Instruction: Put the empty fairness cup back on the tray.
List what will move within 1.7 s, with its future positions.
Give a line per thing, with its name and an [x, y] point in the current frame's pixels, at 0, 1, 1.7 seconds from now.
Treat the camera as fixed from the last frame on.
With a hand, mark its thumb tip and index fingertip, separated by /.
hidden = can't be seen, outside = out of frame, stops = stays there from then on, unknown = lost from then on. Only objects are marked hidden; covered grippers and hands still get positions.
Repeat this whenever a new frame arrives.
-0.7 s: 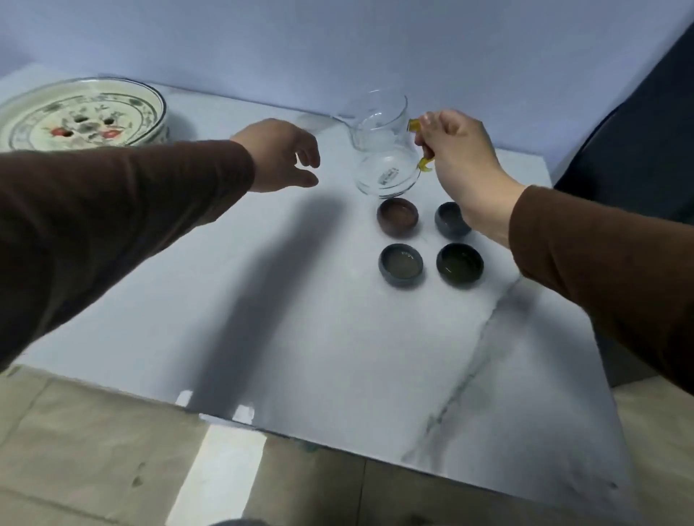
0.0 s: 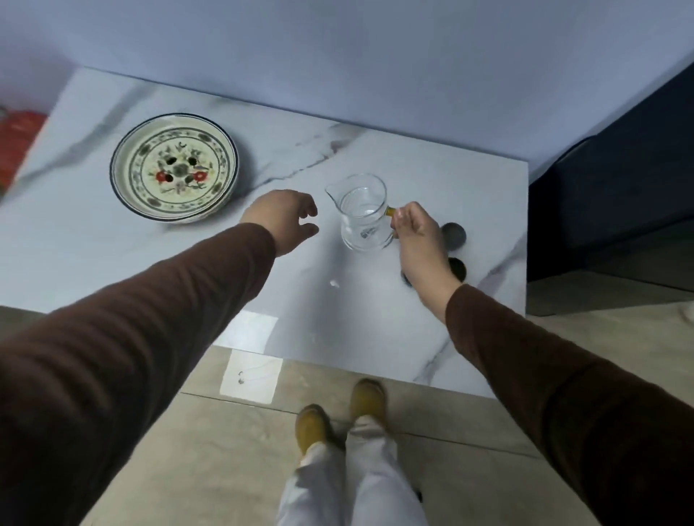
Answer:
glass fairness cup with yellow handle: [363, 213] [166, 162] [161, 152]
left hand: [315, 227]/[313, 214] [140, 187]/[141, 174] [123, 170]/[134, 163]
right hand: [399, 209]/[399, 230] [198, 165]/[194, 183] [185, 160]/[181, 174]

